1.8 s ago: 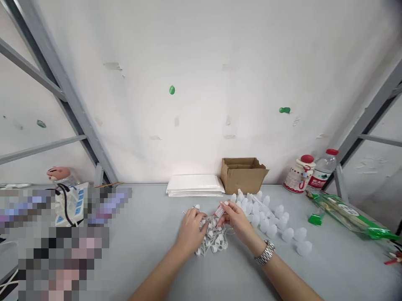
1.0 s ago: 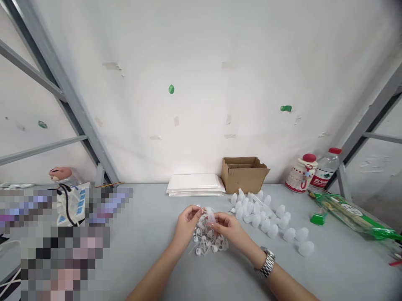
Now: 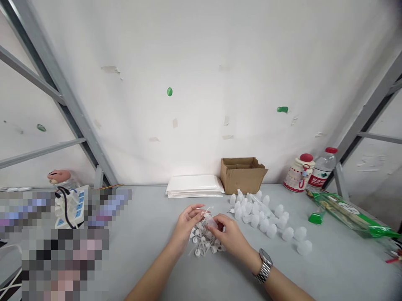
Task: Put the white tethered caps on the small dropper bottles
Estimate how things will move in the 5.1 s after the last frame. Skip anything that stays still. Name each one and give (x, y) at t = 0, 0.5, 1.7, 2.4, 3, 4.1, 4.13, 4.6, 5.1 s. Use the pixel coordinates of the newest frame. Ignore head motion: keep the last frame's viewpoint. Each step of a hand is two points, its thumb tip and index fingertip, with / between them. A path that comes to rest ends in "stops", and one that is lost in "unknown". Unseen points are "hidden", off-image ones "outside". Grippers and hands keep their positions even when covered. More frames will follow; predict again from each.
left hand: (204, 212)/(204, 206) (206, 215)/(210, 211) (204, 216)/(214, 216) (204, 219)/(214, 219) (204, 218)/(214, 218) (204, 216)/(213, 211) (204, 216)/(213, 211) (206, 217)/(216, 220) (206, 213)/(211, 218)
right hand: (209, 225)/(211, 229) (211, 223)/(211, 225) (206, 228)/(208, 237) (203, 229)/(208, 236) (206, 228)/(209, 240) (206, 224)/(211, 237) (206, 224)/(210, 237) (209, 228)/(208, 242) (205, 229)/(206, 236)

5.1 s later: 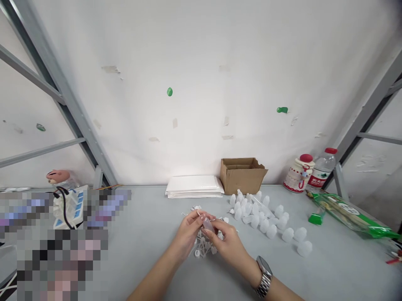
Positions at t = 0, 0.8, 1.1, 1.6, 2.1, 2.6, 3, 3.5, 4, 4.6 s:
left hand: (206, 214)/(211, 219) (202, 211)/(208, 211) (203, 212)/(213, 216) (203, 212)/(207, 213) (204, 213)/(210, 213) (202, 217)/(210, 210) (202, 216)/(213, 212) (200, 211)/(207, 212) (204, 212)/(211, 209) (205, 214)/(209, 208)
right hand: (205, 229)/(206, 236) (205, 227)/(206, 229) (212, 221)/(211, 233) (212, 219)/(205, 231) (212, 221)/(207, 233) (212, 222)/(209, 235) (215, 225)/(208, 232) (212, 222)/(206, 231) (213, 219)/(207, 229) (210, 221)/(207, 228)

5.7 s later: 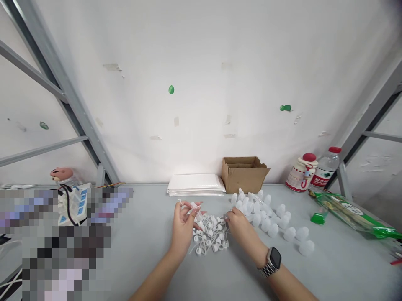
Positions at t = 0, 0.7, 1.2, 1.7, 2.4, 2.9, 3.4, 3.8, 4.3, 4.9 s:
small translucent dropper bottle: hidden hidden (211, 217) (209, 221) (204, 217) (201, 215) (204, 216) (209, 221) stops
white tethered cap: (193, 206) (200, 209) (209, 216) (214, 219) hidden hidden hidden hidden hidden hidden
white tethered cap: hidden hidden hidden hidden hidden (218, 232) (224, 210) (218, 212) (215, 218) (217, 215)
left hand: (197, 205)/(190, 208) (205, 210)/(193, 211) (214, 221)/(202, 218) (216, 227)/(208, 222) (208, 214)/(200, 215) (207, 212)/(198, 214) (211, 217)/(202, 217) (219, 224)/(208, 223) (218, 225)/(207, 223) (213, 219)/(211, 209)
right hand: (231, 217)/(226, 224) (229, 218)/(224, 220) (220, 210)/(220, 212) (217, 214)/(212, 209) (218, 214)/(214, 213) (217, 235)/(220, 235) (223, 210)/(218, 205) (219, 212)/(215, 208) (215, 216)/(211, 216) (218, 215)/(217, 217)

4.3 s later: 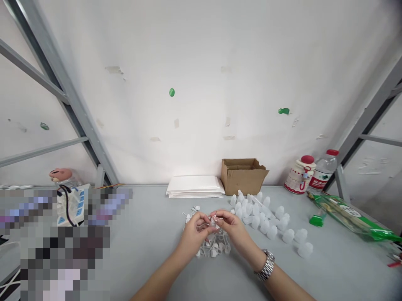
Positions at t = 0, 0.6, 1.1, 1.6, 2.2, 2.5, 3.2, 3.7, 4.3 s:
small translucent dropper bottle: (209, 223) (210, 221) (210, 225) (208, 223) (209, 224) (209, 224) (209, 224) (209, 224) (209, 214)
white tethered cap: (214, 219) (217, 216) (218, 221) (216, 220) (218, 220) (217, 220) (217, 220) (216, 219) (213, 208)
left hand: (217, 226)/(206, 224) (212, 221)/(210, 210) (212, 226)/(213, 211) (209, 226)/(210, 209) (209, 229)/(211, 208) (209, 228)/(209, 206) (211, 228)/(211, 211) (210, 228)/(207, 206) (211, 218)/(196, 198)
right hand: (214, 218)/(210, 218) (217, 216)/(216, 218) (217, 219)/(219, 223) (218, 221)/(216, 221) (217, 219)/(222, 227) (217, 220)/(217, 221) (216, 215)/(220, 225) (217, 218)/(219, 225) (222, 211)/(214, 209)

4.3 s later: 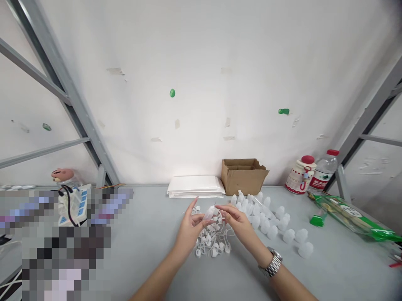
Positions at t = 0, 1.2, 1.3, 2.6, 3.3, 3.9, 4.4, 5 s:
small translucent dropper bottle: (209, 214) (209, 228) (209, 228) (210, 229) (210, 227) (210, 226) (169, 203) (161, 200)
white tethered cap: (213, 208) (207, 223) (208, 223) (209, 224) (208, 223) (208, 221) (166, 198) (161, 197)
left hand: (211, 218)/(197, 198) (202, 210)/(204, 209) (202, 210)/(205, 210) (207, 214)/(210, 220) (207, 214)/(209, 217) (208, 216)/(208, 216) (170, 197)/(168, 195) (165, 198)/(163, 195)
right hand: (222, 211)/(215, 209) (208, 231)/(206, 236) (208, 230)/(205, 234) (208, 229)/(212, 240) (208, 228)/(213, 240) (206, 230)/(209, 234) (233, 202)/(232, 199) (239, 207)/(240, 212)

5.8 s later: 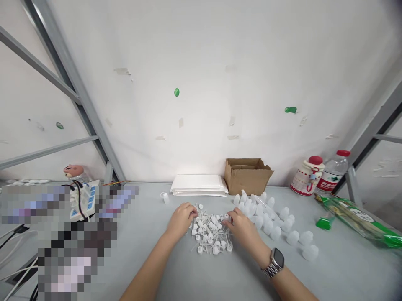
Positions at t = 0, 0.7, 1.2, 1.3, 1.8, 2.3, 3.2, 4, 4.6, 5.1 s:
small translucent dropper bottle: (225, 218) (211, 222) (213, 220) (214, 222) (216, 221) (214, 221) (213, 226) (215, 231) (214, 229) (213, 223)
white tethered cap: (194, 214) (204, 208) (211, 212) (211, 213) (212, 213) (211, 214) (211, 216) (212, 219) (211, 219) (209, 217)
left hand: (194, 213)/(198, 216) (205, 208)/(205, 206) (209, 209)/(212, 210) (209, 209)/(212, 211) (213, 215)/(216, 209) (211, 217)/(219, 212) (211, 217)/(218, 219) (210, 219)/(221, 222) (212, 215)/(218, 219) (209, 212)/(222, 216)
right hand: (226, 219)/(228, 222) (206, 228)/(208, 231) (209, 224)/(210, 229) (210, 224)/(213, 229) (216, 222)/(214, 220) (211, 224)/(210, 229) (211, 226)/(215, 239) (220, 228)/(211, 240) (217, 226)/(216, 241) (211, 229)/(215, 230)

